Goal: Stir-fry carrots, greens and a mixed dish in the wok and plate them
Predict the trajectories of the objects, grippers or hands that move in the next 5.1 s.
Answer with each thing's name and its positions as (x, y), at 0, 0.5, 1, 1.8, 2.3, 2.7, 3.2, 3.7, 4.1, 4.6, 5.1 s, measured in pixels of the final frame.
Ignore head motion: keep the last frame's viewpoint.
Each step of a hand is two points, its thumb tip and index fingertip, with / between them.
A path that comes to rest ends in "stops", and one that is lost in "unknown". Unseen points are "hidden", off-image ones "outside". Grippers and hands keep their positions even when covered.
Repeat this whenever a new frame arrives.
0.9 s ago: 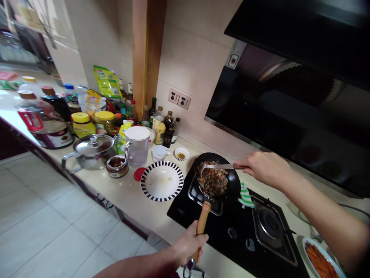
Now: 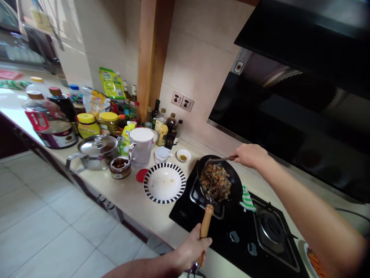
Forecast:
metal spatula: (210, 163) (225, 173) (234, 193) (240, 178) (236, 179) (228, 182) (213, 178) (232, 184) (236, 191) (240, 198) (233, 194)
right hand: (236, 159)/(233, 160) (245, 178)/(244, 181) (290, 262)/(278, 243) (268, 218)/(264, 211) (243, 203)/(243, 198) (241, 201)/(238, 195) (249, 217)/(239, 204) (254, 234)/(248, 225) (272, 258)/(264, 242) (279, 264)/(269, 246) (272, 257)/(263, 242)

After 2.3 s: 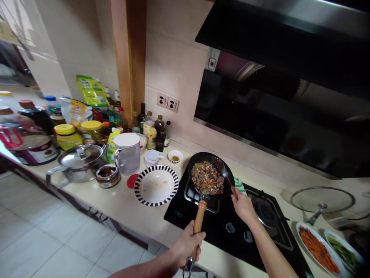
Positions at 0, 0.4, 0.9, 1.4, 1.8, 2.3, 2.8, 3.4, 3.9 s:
metal spatula: (225, 172) (218, 176) (203, 174) (222, 178) (225, 183) (230, 190) (222, 187) (219, 178) (204, 179)
right hand: (233, 194)/(234, 189) (230, 192)/(228, 186) (238, 206)/(229, 195) (244, 221)/(239, 214) (260, 240)/(254, 227) (267, 245)/(258, 229) (260, 239)/(253, 227) (232, 204)/(229, 197) (237, 218)/(230, 206)

